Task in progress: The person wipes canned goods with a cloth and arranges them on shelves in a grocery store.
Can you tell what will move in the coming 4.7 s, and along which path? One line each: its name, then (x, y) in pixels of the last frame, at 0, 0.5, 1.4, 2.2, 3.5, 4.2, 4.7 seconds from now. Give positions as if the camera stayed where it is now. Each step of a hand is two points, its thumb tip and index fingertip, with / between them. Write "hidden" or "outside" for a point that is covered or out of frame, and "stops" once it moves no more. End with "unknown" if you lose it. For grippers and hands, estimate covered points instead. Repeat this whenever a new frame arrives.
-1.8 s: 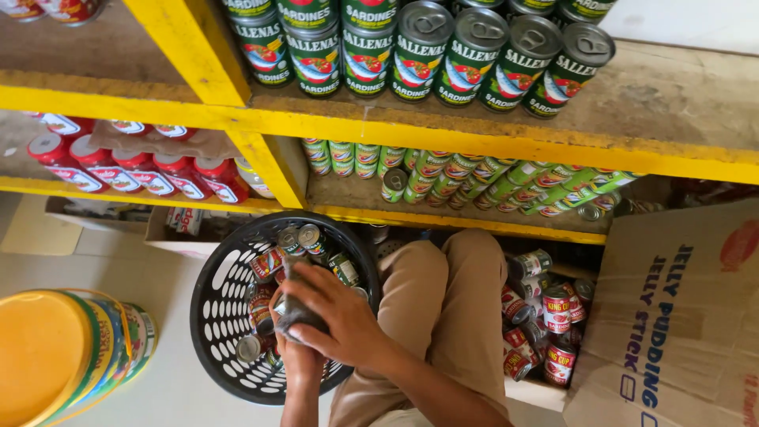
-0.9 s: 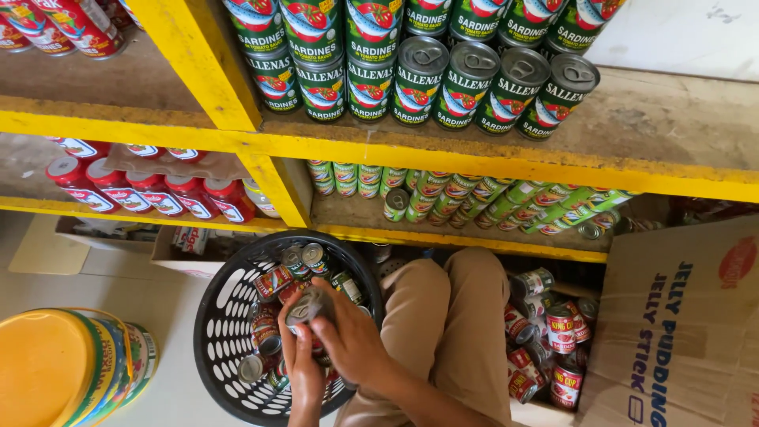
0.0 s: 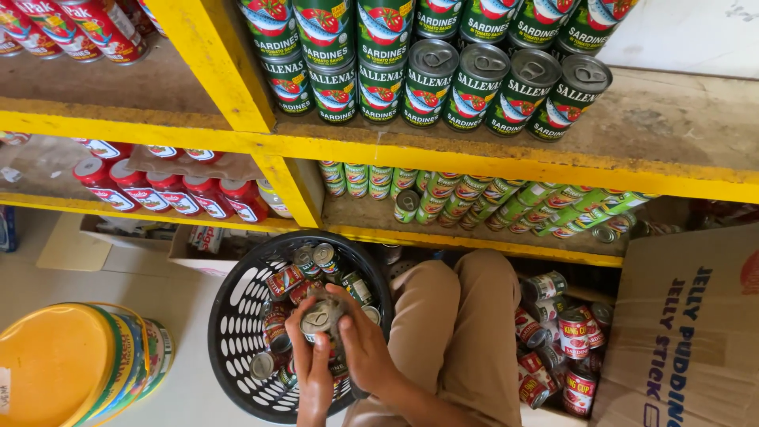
grey cleaning cloth: (337, 320) (364, 344) (357, 306) (362, 341) (363, 330) (353, 342) (349, 358)
green Sallenas sardine can: (319, 321) (344, 322) (331, 310) (336, 319) (335, 322) (331, 327) (311, 323)
left hand: (319, 329)/(310, 301) (327, 317)/(321, 295) (343, 313)/(320, 298) (337, 313)/(328, 302) (339, 322)/(331, 307) (346, 334)/(322, 307) (343, 325)/(302, 302)
right hand: (343, 317)/(335, 287) (374, 300)/(350, 304) (360, 317)/(355, 298) (367, 304)/(348, 287) (361, 307)/(362, 288) (363, 308)/(342, 309) (350, 317)/(335, 324)

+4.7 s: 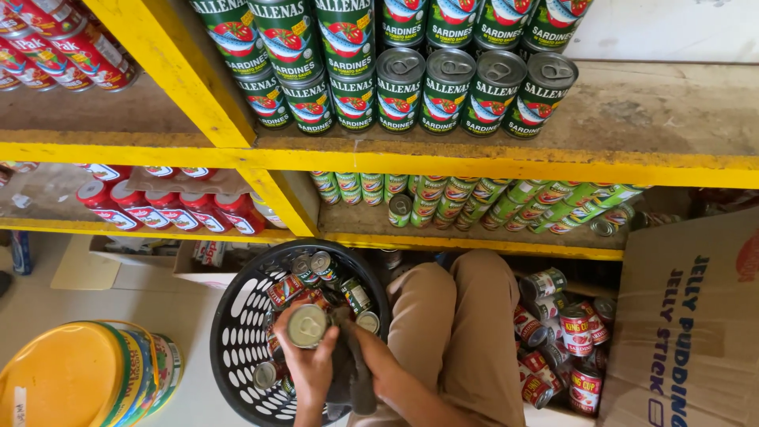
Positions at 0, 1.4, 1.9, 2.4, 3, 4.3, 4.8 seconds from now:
grey cleaning cloth: (351, 362) (343, 357) (338, 350) (311, 308) stops
green Sallenas sardine can: (308, 329) (295, 327) (300, 306) (383, 191) (431, 6) (422, 18) (422, 18)
left hand: (340, 329)/(299, 309) (317, 324)/(282, 313) (318, 304)/(282, 290) (407, 207)/(367, 144) (456, 5)/outside (443, 19)/outside (446, 26)/outside
right hand: (351, 321)/(337, 329) (324, 330)/(322, 319) (329, 346)/(331, 320) (391, 235)/(395, 151) (404, 57)/outside (396, 60)/(423, 16) (399, 64)/(430, 28)

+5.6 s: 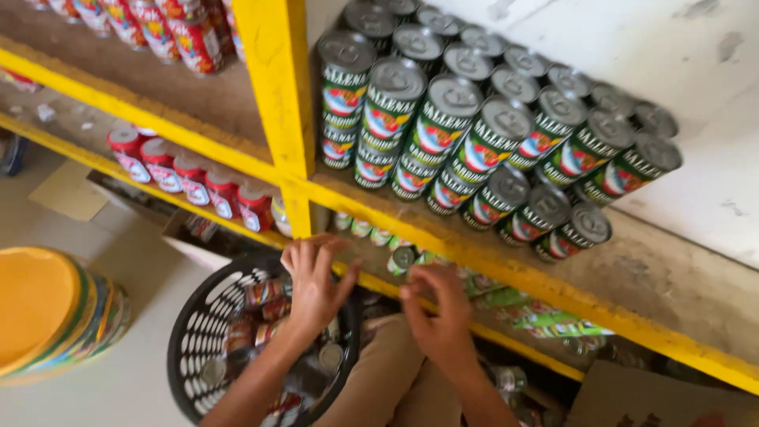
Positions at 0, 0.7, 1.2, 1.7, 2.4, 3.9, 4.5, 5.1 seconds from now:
grey cleaning cloth: (302, 377) (286, 336) (293, 327) (303, 328) (294, 331) (310, 327) (330, 312) (332, 316)
green Sallenas sardine can: hidden hidden hidden hidden hidden hidden (281, 339) (281, 322)
left hand: (361, 267)/(346, 242) (296, 355)/(281, 335) (295, 367)/(286, 349) (280, 354)/(275, 338) (286, 319)/(290, 317) (278, 293)/(289, 290) (268, 344)/(272, 328) (286, 336)/(274, 310)
right hand: (407, 287)/(417, 271) (293, 357)/(295, 333) (293, 339)/(291, 316) (305, 345)/(291, 326) (299, 348)/(302, 309) (344, 294)/(320, 297) (367, 297)/(335, 294) (367, 300)/(338, 294)

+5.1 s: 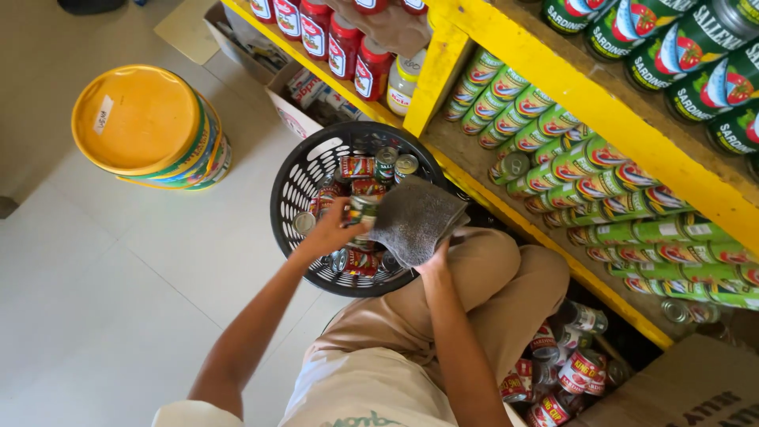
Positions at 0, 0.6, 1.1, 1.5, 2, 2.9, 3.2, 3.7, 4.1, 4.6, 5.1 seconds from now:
grey cleaning cloth: (416, 221) (426, 210) (436, 207) (428, 212) (422, 214) (426, 214) (419, 216) (426, 220) (423, 226) (413, 247) (404, 247)
green Sallenas sardine can: (362, 213) (402, 214) (410, 211) (399, 198) (388, 206) (387, 220) (381, 212) (383, 216) (387, 226) (354, 246) (359, 255)
left hand: (368, 227)/(355, 201) (405, 210)/(404, 206) (412, 217)/(405, 202) (399, 199)/(393, 190) (391, 211)/(383, 200) (389, 236)/(385, 215) (382, 214)/(381, 208) (386, 218)/(384, 214) (392, 229)/(383, 217) (340, 216)/(368, 230) (344, 227)/(370, 236)
right hand: (448, 218)/(417, 205) (434, 222)/(433, 208) (422, 214)/(429, 208) (411, 230)/(412, 222) (403, 229)/(399, 224) (393, 227)/(400, 218) (399, 226)/(407, 216) (406, 241)/(417, 220) (398, 239)/(395, 250) (440, 246)/(421, 233) (407, 248)/(450, 231)

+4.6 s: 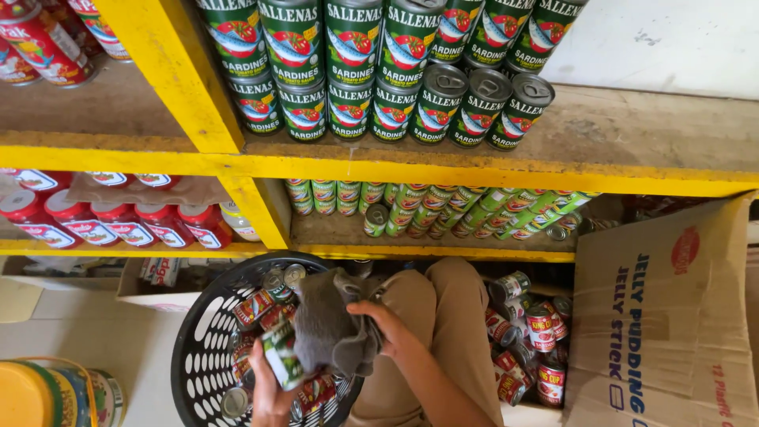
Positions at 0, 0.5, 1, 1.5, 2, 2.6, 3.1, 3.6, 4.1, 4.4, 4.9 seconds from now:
grey cleaning cloth: (333, 323) (329, 325) (344, 317) (328, 334) (330, 336) (328, 324) (346, 336) (334, 323) (324, 321) (332, 321) (342, 325)
green Sallenas sardine can: (286, 356) (297, 359) (328, 352) (304, 328) (302, 331) (303, 330) (328, 337) (309, 326) (302, 328) (316, 325) (330, 316)
left hand: (254, 341)/(291, 332) (266, 347)/(298, 335) (324, 341)/(309, 329) (318, 335)/(300, 323) (308, 331)/(295, 322) (307, 330)/(289, 320) (319, 333)/(302, 319) (308, 323)/(297, 318) (297, 329)/(294, 322) (313, 318)/(303, 313) (333, 317)/(317, 305)
right hand: (352, 307)/(335, 304) (331, 324)/(358, 284) (365, 361)/(336, 309) (321, 323)/(326, 294) (328, 316)/(322, 300) (330, 331)/(330, 308) (350, 306)/(325, 317) (339, 324)/(334, 304) (326, 325)/(326, 299) (341, 309)/(339, 300) (356, 301)/(342, 297)

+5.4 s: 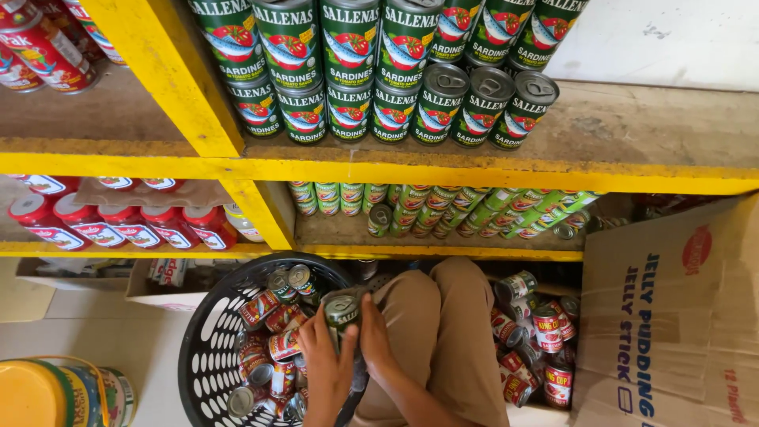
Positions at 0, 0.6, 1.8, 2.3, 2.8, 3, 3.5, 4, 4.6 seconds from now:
grey cleaning cloth: (356, 332) (341, 332) (334, 324) (335, 326) (350, 353) (334, 319) (335, 339) (345, 345) (328, 328)
green Sallenas sardine can: (343, 319) (323, 326) (313, 325) (313, 328) (325, 325) (314, 324) (318, 338) (331, 347) (312, 335)
left hand: (353, 328)/(322, 305) (319, 322)/(312, 312) (310, 319)/(309, 311) (306, 322)/(308, 314) (321, 326)/(317, 313) (308, 320)/(309, 312) (304, 324)/(309, 316) (310, 330)/(329, 319) (310, 332)/(303, 318)
right hand: (370, 298)/(352, 300) (351, 310)/(343, 302) (339, 320)/(333, 298) (337, 320)/(333, 298) (349, 306)/(337, 307) (336, 334)/(338, 303) (338, 312)/(329, 293) (340, 310)/(329, 298) (337, 314)/(323, 301)

